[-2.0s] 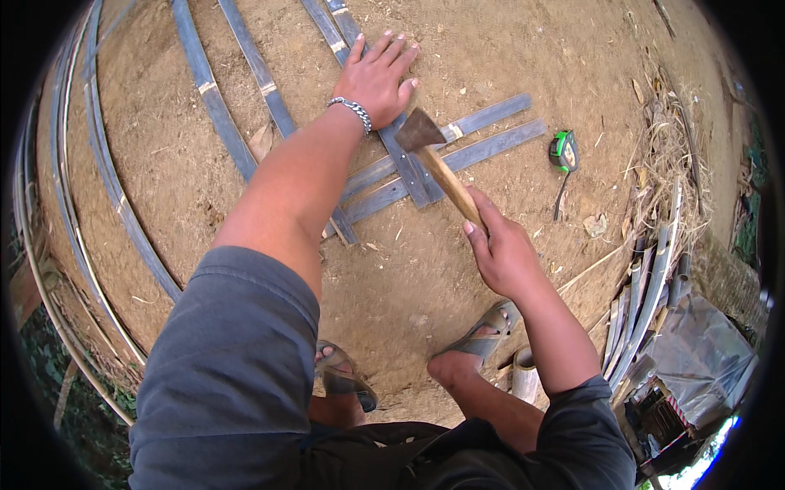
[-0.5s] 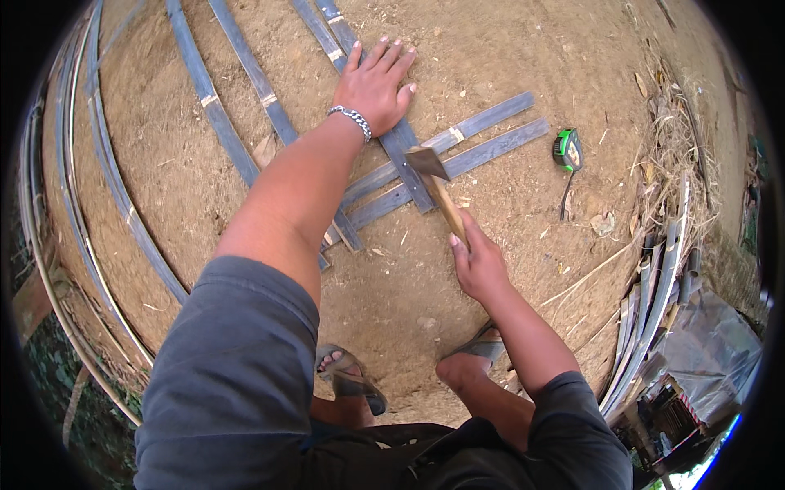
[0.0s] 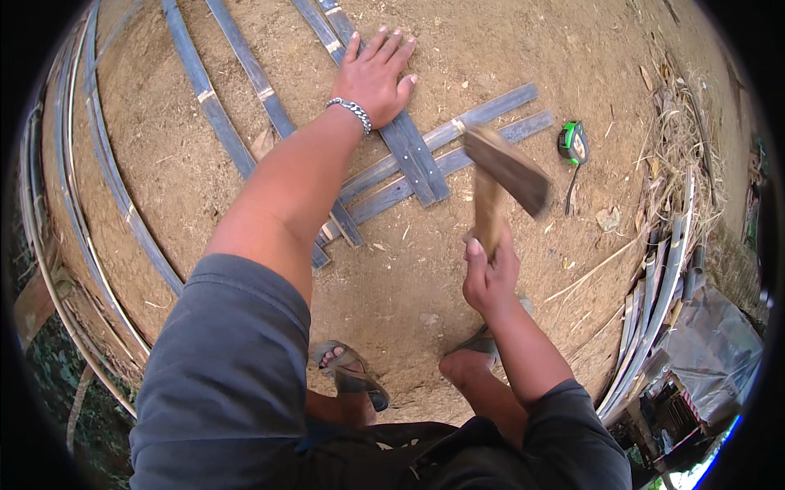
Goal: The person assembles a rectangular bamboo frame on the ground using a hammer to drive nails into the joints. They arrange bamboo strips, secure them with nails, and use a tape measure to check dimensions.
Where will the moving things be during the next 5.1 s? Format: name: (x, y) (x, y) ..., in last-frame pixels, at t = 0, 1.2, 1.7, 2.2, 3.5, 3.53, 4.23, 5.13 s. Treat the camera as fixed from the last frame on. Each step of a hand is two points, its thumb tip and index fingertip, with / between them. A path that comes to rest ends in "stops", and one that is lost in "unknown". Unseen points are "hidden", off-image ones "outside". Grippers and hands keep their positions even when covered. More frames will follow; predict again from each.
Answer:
hatchet with wooden handle: (491, 202) (454, 203) (436, 197) (550, 226) (501, 267) stops
right hand: (469, 244)/(487, 209) (452, 239)/(464, 205) (448, 239)/(453, 199) (552, 262)/(560, 228) (466, 152)/(465, 112) (463, 151)/(463, 110) (485, 256)/(492, 206) (596, 477)/(612, 440)

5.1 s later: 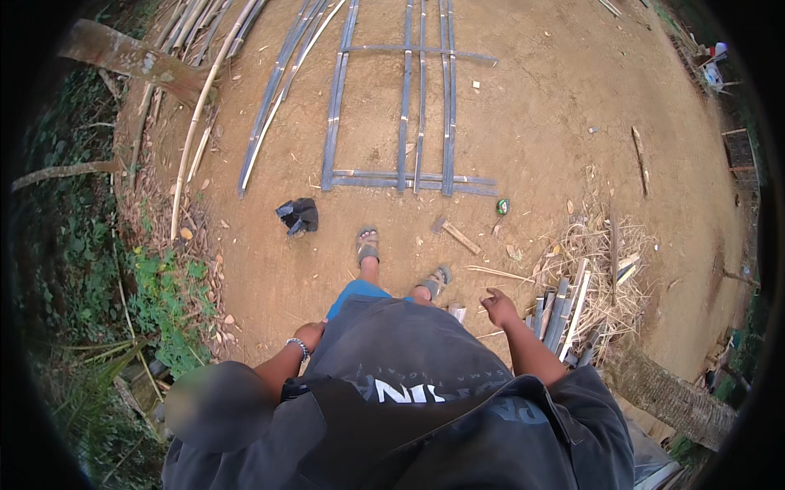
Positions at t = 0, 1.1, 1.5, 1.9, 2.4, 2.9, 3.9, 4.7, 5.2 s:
left hand: (330, 331)/(326, 329) (268, 387)/(270, 383) (246, 374)/(248, 373) (241, 347)/(244, 347) (238, 342)/(240, 342) (242, 349)/(241, 348) (232, 302)/(237, 303) (229, 291)/(233, 304) (239, 276)/(239, 285)
right hand: (479, 304)/(487, 294) (441, 389)/(445, 382) (414, 392)/(419, 386) (403, 395)/(407, 389) (388, 401)/(390, 396) (391, 388)/(395, 385) (393, 327)/(402, 336) (383, 318)/(392, 324) (398, 326)/(397, 323)

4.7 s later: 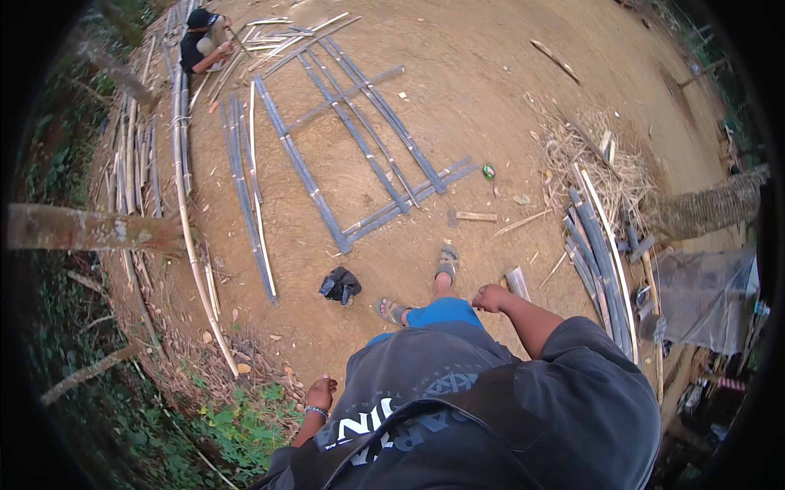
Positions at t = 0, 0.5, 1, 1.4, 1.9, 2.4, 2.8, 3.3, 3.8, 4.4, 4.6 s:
green and black tape measure: (488, 171) (488, 171) (488, 171) (488, 171) (488, 171) (488, 171) (488, 171) (488, 171) (443, 235) (365, 301) (351, 299)
left hand: (325, 374)/(335, 385) (327, 356)/(330, 365) (319, 358)/(320, 368) (332, 358)/(333, 359) (402, 309)/(394, 318) (477, 280)/(459, 281) (466, 287)/(444, 276) (436, 258)/(424, 257) (443, 240)/(439, 243) (356, 298)/(347, 305) (337, 300)/(338, 302)
right hand: (469, 306)/(479, 308) (485, 304)/(482, 305) (476, 309)/(480, 313) (484, 301)/(487, 305) (513, 231)/(512, 228) (526, 219)/(528, 218) (487, 218)/(489, 216) (485, 179)/(490, 167) (455, 246)/(442, 235) (482, 228)/(479, 221) (484, 227)/(483, 220)

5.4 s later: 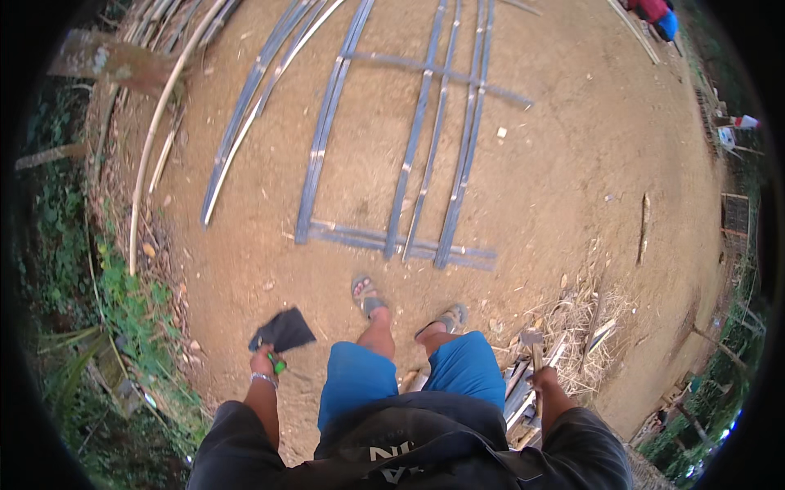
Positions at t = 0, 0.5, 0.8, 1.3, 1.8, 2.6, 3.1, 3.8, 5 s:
hatchet with wooden handle: (537, 361) (593, 264) (614, 204) (593, 82) (568, 56) outside outside (546, 9) (523, 43)
green and black tape measure: (277, 364) (321, 373) (378, 310) (508, 217) (535, 222) (522, 128) (509, 19) outside outside
black plastic bag: (285, 331) (306, 329) (365, 247) (478, 185) (500, 201) (494, 105) outside outside outside
left hand: (262, 350)/(262, 353) (307, 345)/(307, 350) (353, 279)/(358, 285) (498, 202)/(485, 220) (524, 212)/(519, 225) (505, 126)/(501, 133) (497, 18)/(491, 25) outside outside
right hand: (524, 375)/(524, 371) (556, 348)/(550, 341) (609, 218)/(616, 220) (591, 95)/(595, 92) (573, 71)/(570, 61) (538, 8)/(529, 3) (558, 11)/(559, 11) (554, 21)/(556, 18) (516, 45)/(527, 50)

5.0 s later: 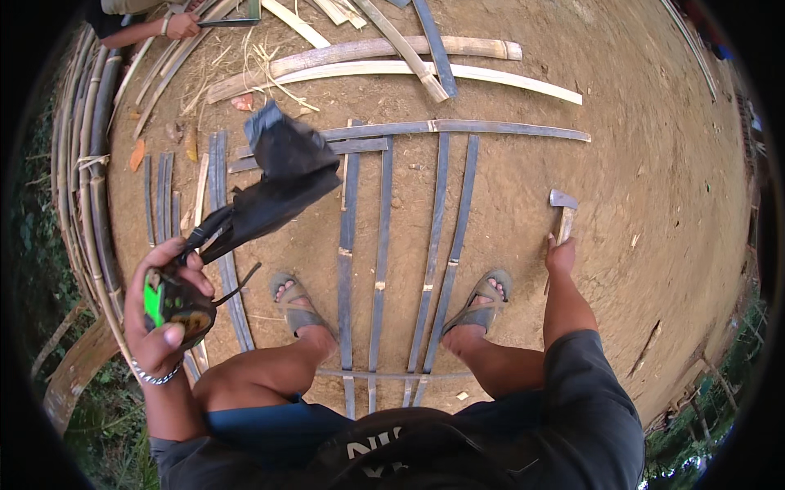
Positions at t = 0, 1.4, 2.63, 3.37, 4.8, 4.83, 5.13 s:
hatchet with wooden handle: (563, 233) (548, 226) stops
green and black tape measure: (177, 306) (313, 265) (278, 254) stops
black plastic bag: (282, 171) (560, 178) (568, 175) stops
long dark bamboo strip: (417, 127) (417, 127) (417, 127) (417, 127) (417, 127) (398, 129) (402, 129)
wide bamboo strip with one pale side: (432, 69) (432, 69) (432, 69) (366, 100) (366, 121) stops
left hand: (179, 331)/(180, 239) (319, 289)/(338, 257) (283, 273)/(282, 236) (261, 270)/(252, 252) (313, 161)/(317, 141) (318, 156)/(323, 136) (321, 144)/(333, 128)
right hand: (550, 234)/(567, 239) (572, 173)/(587, 147) (460, 148)/(461, 129) (412, 94)/(403, 91) (481, 157)/(493, 144) (477, 155)/(491, 142) (483, 148)/(494, 135)

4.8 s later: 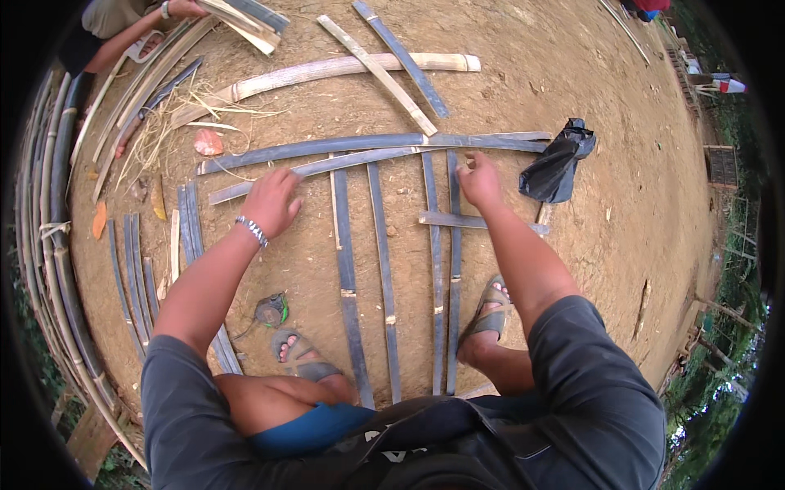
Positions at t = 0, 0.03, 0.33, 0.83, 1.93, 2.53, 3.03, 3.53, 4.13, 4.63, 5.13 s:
long dark bamboo strip: (380, 154) (381, 155) (383, 155) (369, 207) (369, 210) (384, 154) (374, 154) (374, 154) (376, 152) (382, 145) (383, 145)
short dark bamboo strip: (476, 222) (476, 222) (476, 222) (476, 222) (476, 222) (479, 227) (472, 242) (463, 237) stops
very long dark bamboo slat: (347, 294) (347, 294) (347, 294) (347, 294) (347, 294) (347, 294) (347, 294) (347, 294) (347, 294) (345, 242) (363, 345)
left hand: (296, 202)/(298, 179) (300, 195)/(303, 173) (300, 182)/(311, 164) (294, 235)/(304, 216) (280, 239)/(292, 219) (297, 175)/(298, 153) (213, 273)/(194, 257) (214, 276)/(183, 253) (342, 219)/(330, 193) (386, 184)/(361, 174) (375, 185)/(356, 178)
right hand: (460, 170)/(468, 156) (456, 169)/(466, 154) (460, 161)/(468, 147) (464, 199)/(457, 176) (481, 196)/(486, 182) (465, 232)/(470, 215) (446, 214)/(454, 192) (423, 180)/(435, 156) (416, 158)/(409, 142) (410, 148)/(402, 137) (409, 145)/(399, 137)

